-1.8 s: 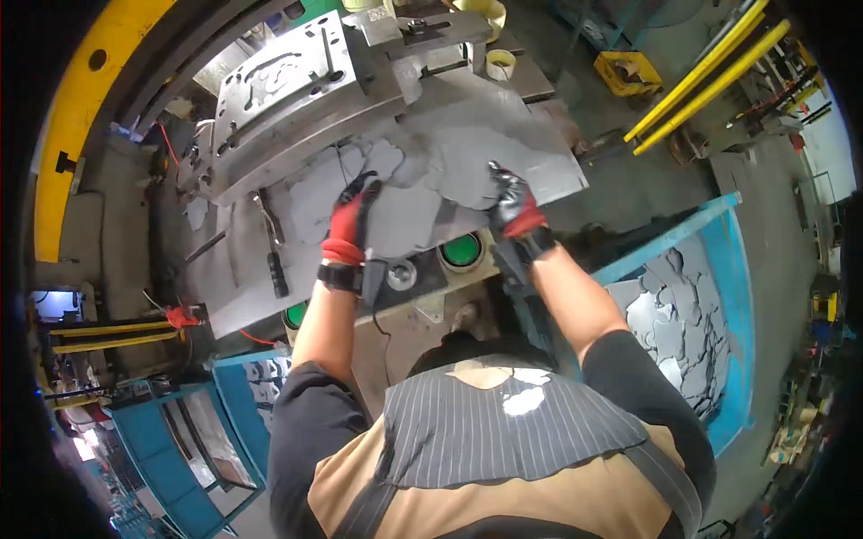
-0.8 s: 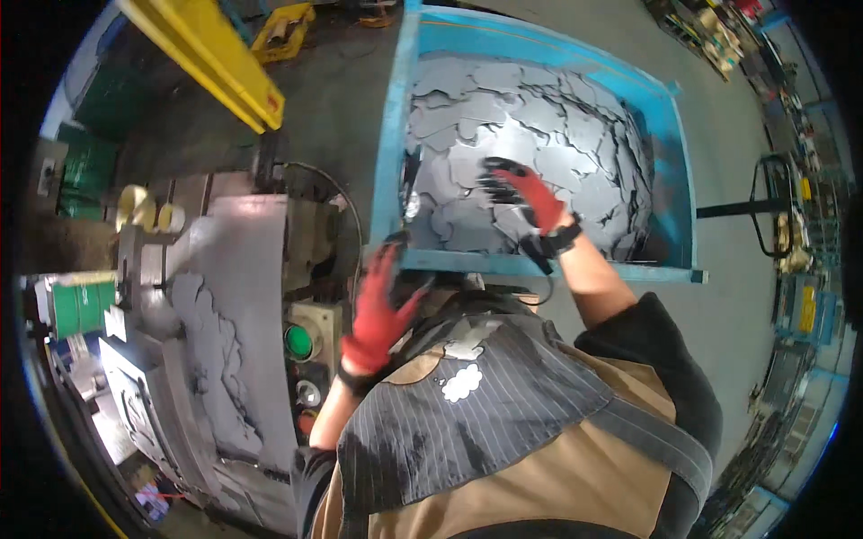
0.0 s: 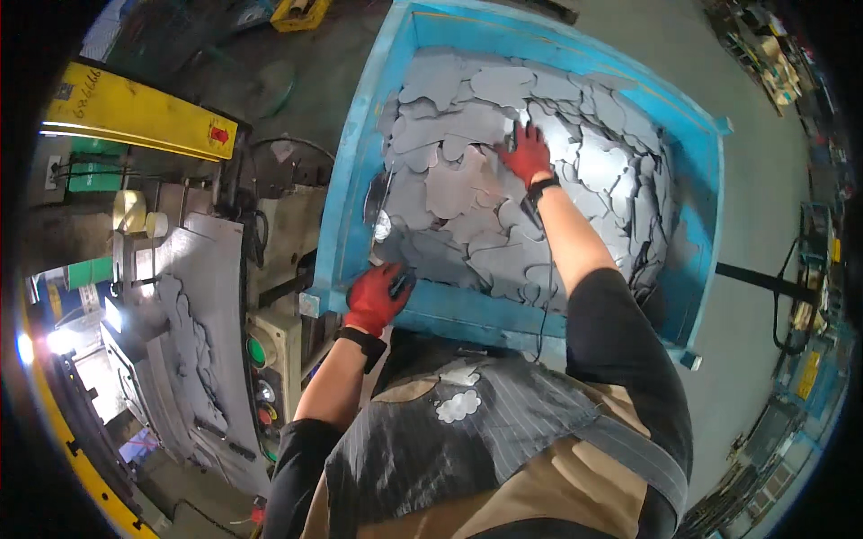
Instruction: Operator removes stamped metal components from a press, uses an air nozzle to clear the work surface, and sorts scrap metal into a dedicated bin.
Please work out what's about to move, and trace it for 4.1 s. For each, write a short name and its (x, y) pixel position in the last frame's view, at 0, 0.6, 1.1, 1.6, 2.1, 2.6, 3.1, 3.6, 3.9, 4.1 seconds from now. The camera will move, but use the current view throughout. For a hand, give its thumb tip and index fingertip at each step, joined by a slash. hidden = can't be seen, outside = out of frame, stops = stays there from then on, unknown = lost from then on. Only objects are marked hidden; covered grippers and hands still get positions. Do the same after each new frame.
stack of flat grey metal blanks: hidden hidden hidden (484, 236) (474, 266) (469, 283) (481, 280) (479, 276) (516, 251) (544, 206)
right hand: (497, 148)/(520, 121) (490, 256)/(491, 221) (525, 166)/(546, 140) (518, 241)/(527, 205) (495, 267)/(494, 223) (505, 291)/(487, 270) (514, 282)/(519, 266) (511, 287)/(516, 269) (540, 264)/(534, 250) (572, 217)/(566, 200)

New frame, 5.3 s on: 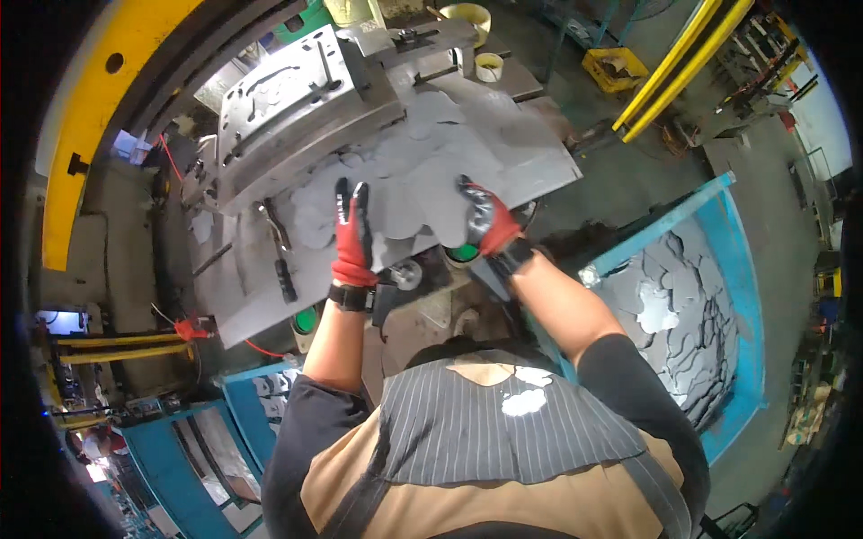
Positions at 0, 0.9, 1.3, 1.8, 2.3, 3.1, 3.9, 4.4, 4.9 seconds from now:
stack of flat grey metal blanks: (418, 202) (492, 197) hidden hidden hidden hidden hidden hidden hidden
stack of flat grey metal blanks: hidden hidden (643, 418) (628, 405) (614, 392) (673, 385) (556, 200) (425, 128) (443, 108)
left hand: (359, 198)/(353, 177) (537, 314)/(562, 286) (617, 369)/(628, 352) (616, 371)/(622, 354) (620, 373)/(625, 357) (623, 371)/(633, 350) (502, 213)/(492, 174) (432, 199)/(418, 152) (450, 158)/(444, 126)
right hand: (465, 189)/(452, 184) (664, 356)/(665, 342) (638, 441)/(653, 417) (633, 408)/(651, 383) (618, 413)/(620, 406) (686, 391)/(681, 382) (573, 221)/(570, 208) (457, 129)/(450, 135) (547, 180)/(550, 163)

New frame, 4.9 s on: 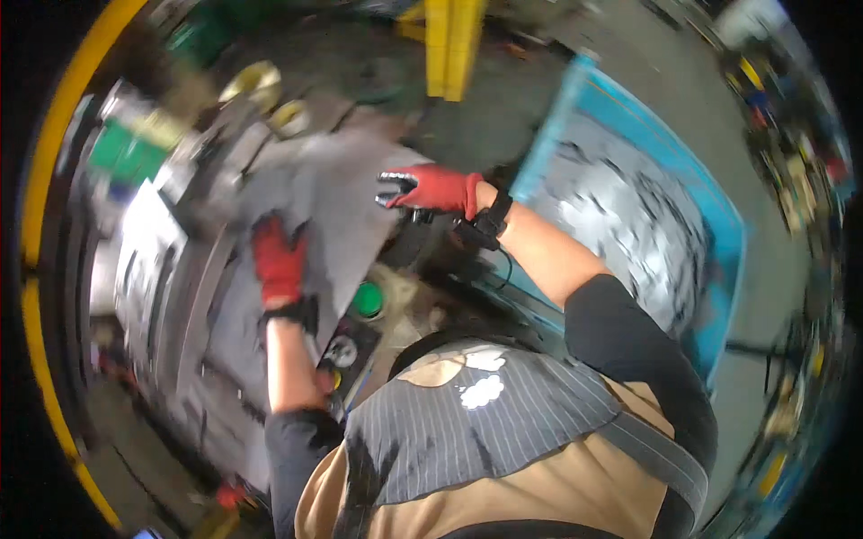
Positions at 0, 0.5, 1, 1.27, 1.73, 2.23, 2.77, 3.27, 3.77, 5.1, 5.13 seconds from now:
stack of flat grey metal blanks: hidden hidden hidden (692, 251) (685, 253) (706, 257) (713, 283) (583, 243) (291, 292) hidden hidden
left hand: (305, 235)/(281, 211) (563, 313)/(576, 283) (578, 299)/(578, 278) (575, 301)/(577, 283) (574, 299)/(575, 283) (576, 301)/(574, 284) (573, 299)/(571, 280) (561, 266)/(566, 255) (282, 330)/(263, 320) (582, 300)/(590, 277) (581, 304)/(589, 281)
right hand: (390, 207)/(389, 180) (657, 284)/(665, 277) (671, 279)/(698, 269) (679, 271)/(702, 259) (688, 262)/(695, 259) (705, 275)/(708, 271) (726, 291)/(725, 288) (612, 257)/(602, 242) (443, 280)/(420, 258) (661, 330)/(663, 339) (657, 332)/(660, 340)

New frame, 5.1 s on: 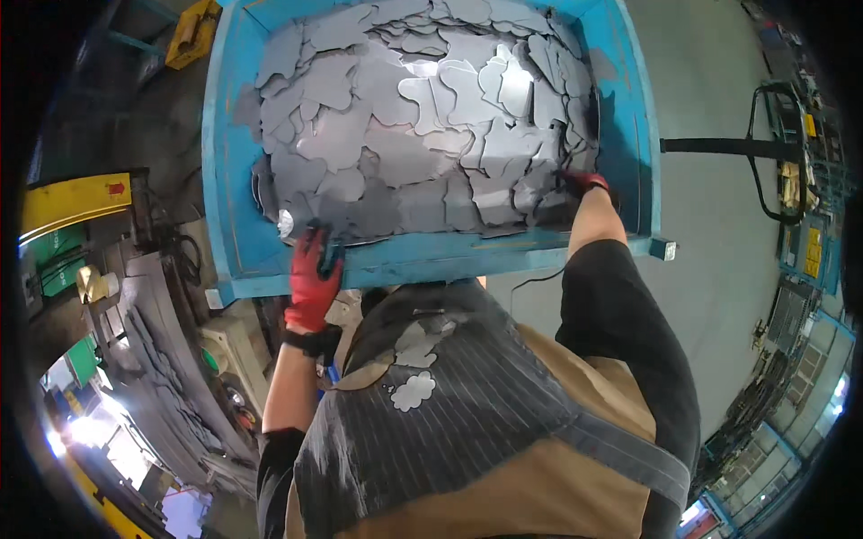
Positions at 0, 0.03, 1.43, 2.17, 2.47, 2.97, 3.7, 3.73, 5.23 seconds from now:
stack of flat grey metal blanks: (556, 205) (556, 205) (582, 208) (323, 204) (211, 321) (154, 313) (151, 328) stops
left hand: (330, 262)/(316, 234) (339, 260)/(328, 232) (353, 255)/(346, 234) (294, 242)/(286, 207) (213, 331)/(209, 314) (206, 387)/(200, 373) (229, 337)/(215, 321) (233, 332)/(216, 313) (306, 246)/(292, 229)
right hand: (562, 171)/(578, 177) (560, 175)/(576, 180) (615, 196)/(618, 191) (409, 172)/(388, 175) (256, 305)/(239, 303) (169, 317)/(163, 309) (171, 335)/(176, 308) (180, 325)/(181, 297) (439, 214)/(425, 191)

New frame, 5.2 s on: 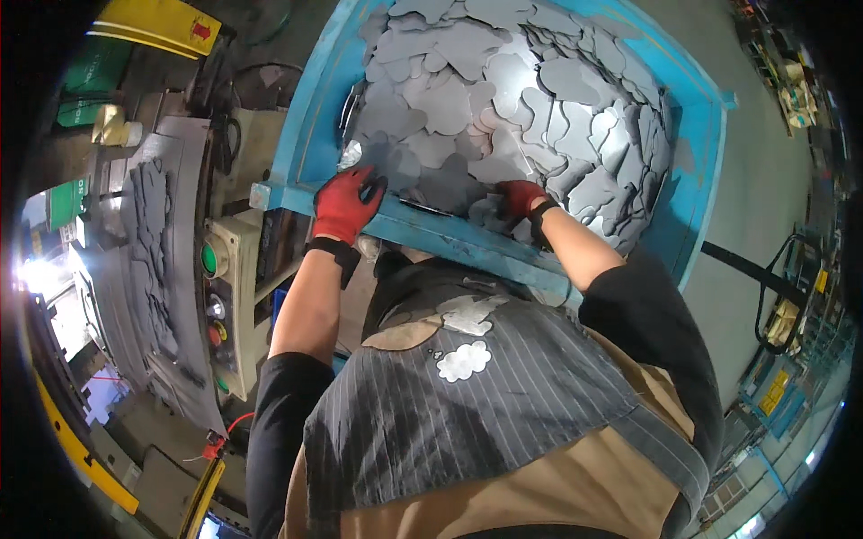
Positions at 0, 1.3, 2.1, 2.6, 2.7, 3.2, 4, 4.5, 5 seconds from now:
stack of flat grey metal blanks: (492, 210) (360, 120) (186, 268) (191, 249) stops
single flat grey metal blank: hidden hidden (159, 348) (162, 332) (159, 328) (150, 333) (188, 375) (177, 361) (186, 375)
thin-handled oil brush: hidden hidden hidden hidden hidden (153, 126) (131, 119) (114, 134) (141, 112)
left hand: (382, 188)/(373, 165) (257, 306)/(238, 284) (206, 379)/(195, 373) (167, 311)/(146, 301) (167, 312)/(148, 300) (152, 372)/(148, 367) (191, 401)/(187, 389) (176, 397)/(170, 377) (187, 401)/(186, 393)
right hand: (503, 216)/(497, 189) (307, 212)/(298, 196) (148, 303)/(154, 312) (158, 279)/(157, 278) (160, 265)/(156, 261) (154, 146)/(153, 119) (138, 122)/(133, 112) (123, 117)/(122, 116) (140, 109)/(144, 99)

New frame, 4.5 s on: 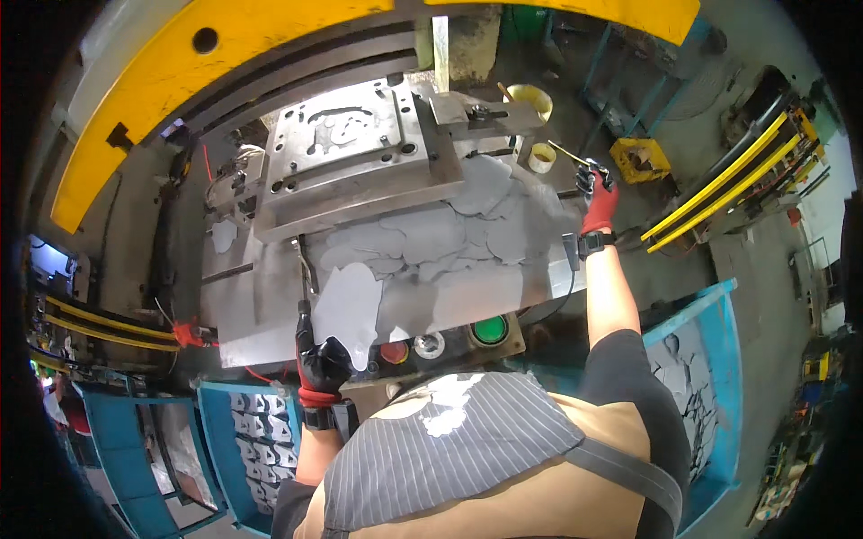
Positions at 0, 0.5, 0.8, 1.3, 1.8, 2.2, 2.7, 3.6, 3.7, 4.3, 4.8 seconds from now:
single flat grey metal blank: (348, 310) (321, 316) (330, 312) (319, 330) (304, 343) (323, 332) (313, 334) (370, 313) (370, 315) (370, 302) (374, 121)
thin-handled oil brush: (569, 155) (579, 176) (577, 148) (360, 116) (353, 119) (329, 132) (338, 108) (566, 159) hidden hidden hidden
left hand: (301, 322)/(322, 304) (286, 326)/(300, 324) (291, 318)/(307, 324) (297, 358)/(278, 341) (289, 371)/(277, 354) (303, 361)/(286, 343) (293, 364)/(280, 346) (332, 337)/(310, 307) (333, 337)/(310, 307) (315, 293)/(337, 284) (271, 344)/(281, 329)
right hand: (593, 170)/(590, 165) (587, 177)/(592, 176) (603, 165)/(599, 161) (381, 118)/(383, 105) (376, 117)/(377, 105) (343, 135)/(331, 130) (370, 118)/(360, 99) (565, 163)/(566, 159) (570, 178)/(572, 173) (411, 289)/(399, 277) (388, 100)/(392, 101)

